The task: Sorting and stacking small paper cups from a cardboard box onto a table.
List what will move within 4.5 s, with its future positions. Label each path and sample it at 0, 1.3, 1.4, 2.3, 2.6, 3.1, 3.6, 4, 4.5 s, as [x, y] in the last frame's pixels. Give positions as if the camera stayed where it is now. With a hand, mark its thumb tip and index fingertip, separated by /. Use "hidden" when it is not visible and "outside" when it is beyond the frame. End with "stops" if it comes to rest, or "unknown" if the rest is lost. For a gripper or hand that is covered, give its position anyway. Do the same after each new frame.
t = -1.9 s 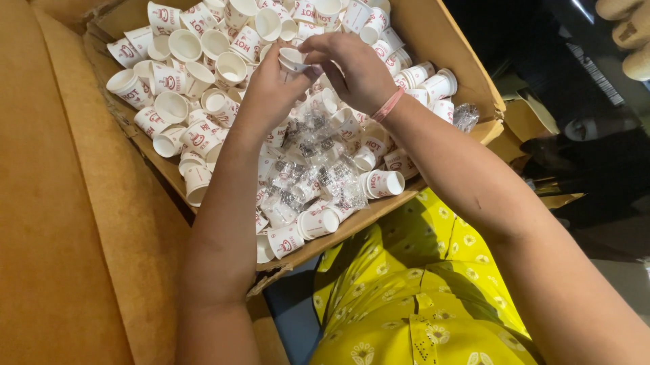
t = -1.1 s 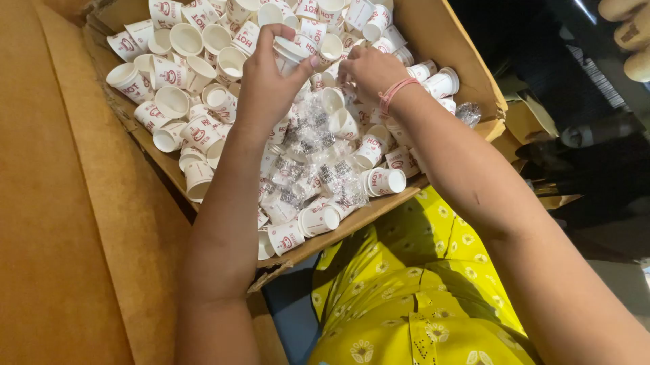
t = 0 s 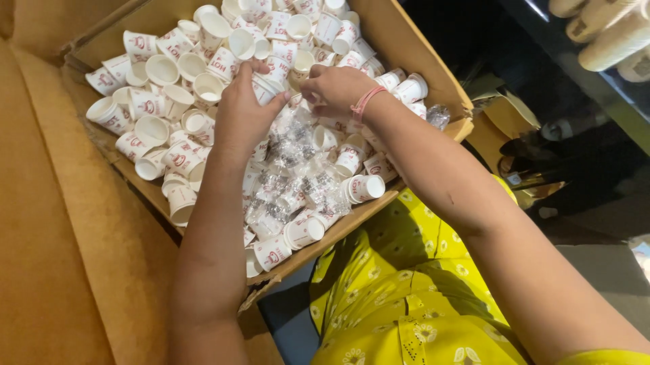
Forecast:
stack of white paper cups: [265, 89] [256, 79] [257, 78] [270, 102] [272, 101] [252, 88] [267, 100] [253, 92] [273, 96]
white paper cup with red print: hidden hidden hidden [297, 96] [292, 60] hidden hidden hidden hidden
white paper cup with red print: hidden hidden hidden hidden hidden [305, 79] [272, 80] hidden hidden
left hand: [289, 94]/[265, 72] [289, 74]/[262, 64] [289, 73]/[262, 67] [296, 111]/[269, 93] [298, 110]/[265, 78] [280, 82]/[254, 77] [290, 103]/[261, 63] [293, 96]/[263, 84] [299, 106]/[271, 78]
right hand: [318, 117]/[316, 100] [321, 69]/[312, 48] [329, 85]/[317, 60] [317, 94]/[303, 78] [308, 65]/[302, 48] [310, 93]/[295, 68] [289, 85]/[276, 63] [314, 59]/[309, 53] [314, 60]/[312, 50]

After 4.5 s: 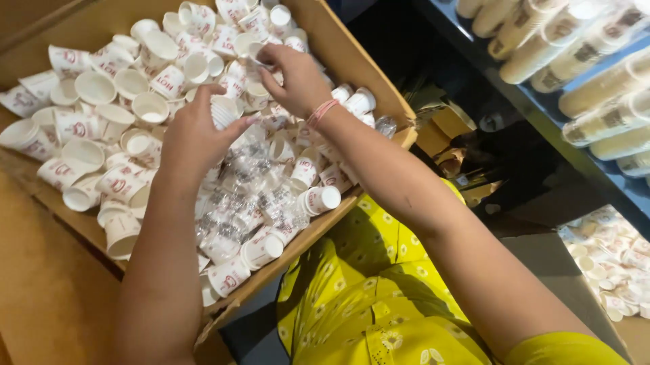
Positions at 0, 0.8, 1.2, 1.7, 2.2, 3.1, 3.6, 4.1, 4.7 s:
white paper cup with red print: hidden [293, 84] [270, 49] [237, 95] hidden hidden hidden hidden hidden
right hand: [263, 75]/[261, 66] [290, 108]/[286, 99] [272, 89]/[271, 69] [255, 105]/[246, 75] [244, 106]/[235, 72] [263, 63]/[257, 52] [256, 78]/[266, 80] [298, 130]/[294, 106] [279, 126]/[287, 117]

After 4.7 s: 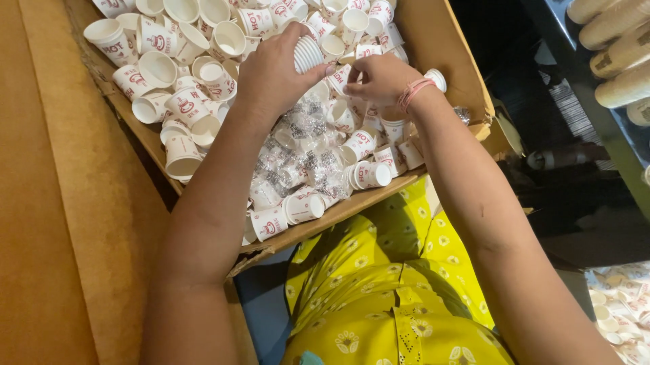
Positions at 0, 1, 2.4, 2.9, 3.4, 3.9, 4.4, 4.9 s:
stack of white paper cups: [308, 55] [308, 33] hidden hidden [300, 55] [313, 53] stops
white paper cup with red print: [343, 79] [323, 12] hidden hidden hidden hidden hidden hidden
few nested white paper cups: [304, 208] [304, 208] [304, 208] [287, 170] [355, 35] [332, 41] [333, 39] hidden
left hand: [332, 71]/[302, 35] [325, 59]/outside [307, 50]/[283, 28] [298, 60]/[273, 41] [316, 70]/[292, 37] [329, 79]/[309, 30] [326, 79]/[310, 31] [330, 71]/[310, 29]
right hand: [348, 91]/[357, 85] [341, 23]/[332, 18] [319, 90]/[321, 78] [308, 173]/[277, 160] [368, 23]/[364, 23] [351, 40]/[340, 38] [341, 59]/[354, 46] [345, 34]/[339, 35]

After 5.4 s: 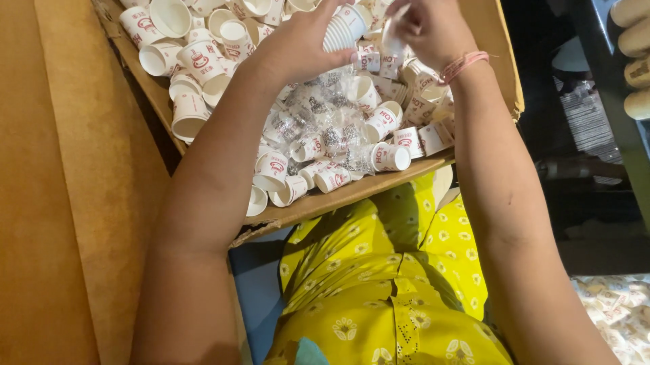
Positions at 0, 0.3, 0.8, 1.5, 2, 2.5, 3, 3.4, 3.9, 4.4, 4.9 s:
stack of white paper cups: [342, 29] [349, 32] [345, 27] [349, 26] [360, 14] [361, 15] [360, 20] [351, 15] [356, 20] [348, 6] [357, 29]
white paper cup with red print: hidden [391, 65] [392, 63] [384, 2] hidden hidden hidden hidden hidden hidden hidden
white paper cup with red print: hidden hidden hidden hidden hidden hidden hidden hidden hidden [390, 56] outside
left hand: [355, 57]/outside [363, 60]/outside [359, 50]/[351, 3] [356, 55]/outside [362, 47]/outside [361, 46]/outside [363, 54]/outside [362, 45]/outside [364, 48]/outside [353, 31]/outside [362, 55]/outside
right hand: [398, 42]/[391, 36] [374, 29]/outside [404, 57]/[397, 39] [398, 10]/outside [393, 16]/[388, 3] [394, 12]/outside [389, 18]/[387, 6] outside [395, 18]/[385, 1] [387, 74]/[381, 41] outside

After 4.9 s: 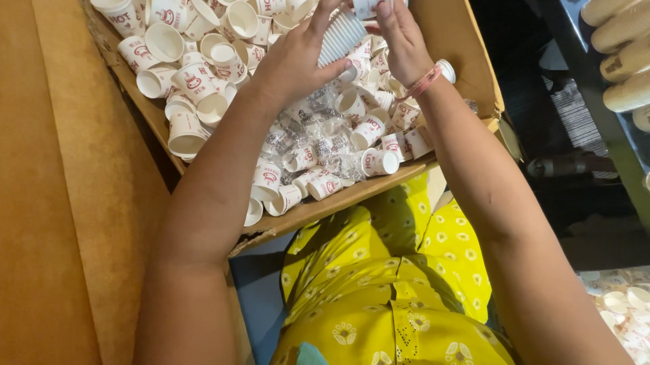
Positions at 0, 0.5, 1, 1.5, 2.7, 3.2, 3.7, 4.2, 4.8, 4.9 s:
stack of white paper cups: [340, 39] [330, 23] [330, 25] [345, 32] [347, 66] [500, 106] outside outside stops
left hand: [347, 63]/outside [340, 47]/outside [335, 52]/outside [341, 64]/outside [346, 24]/[350, 32] outside/[378, 35] outside/[368, 41] [358, 4]/[366, 47] [348, 72]/[342, 42] [348, 81]/[347, 50]
right hand: [388, 7]/[366, 2] [368, 34]/[365, 10] [382, 26]/[381, 24] [385, 23]/[369, 20] [371, 52]/[369, 6] [465, 138]/[510, 93] outside outside [442, 108]/[445, 85] [412, 97]/[407, 69]

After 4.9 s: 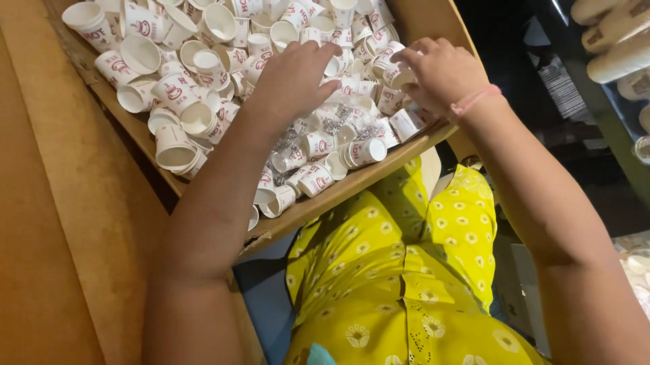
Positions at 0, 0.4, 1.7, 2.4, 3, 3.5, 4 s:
white paper cup with red print: hidden hidden [358, 66] [355, 70] [405, 137] outside hidden
left hand: [335, 82]/[331, 49] [346, 76]/[341, 43] [370, 81]/[370, 46] [366, 88]/[362, 54] [383, 155]/[392, 122] [393, 122]/[407, 90] [390, 129]/[401, 107]
right hand: [404, 90]/[397, 60] [376, 107]/[369, 88] outside outside [412, 168]/[403, 147] outside outside

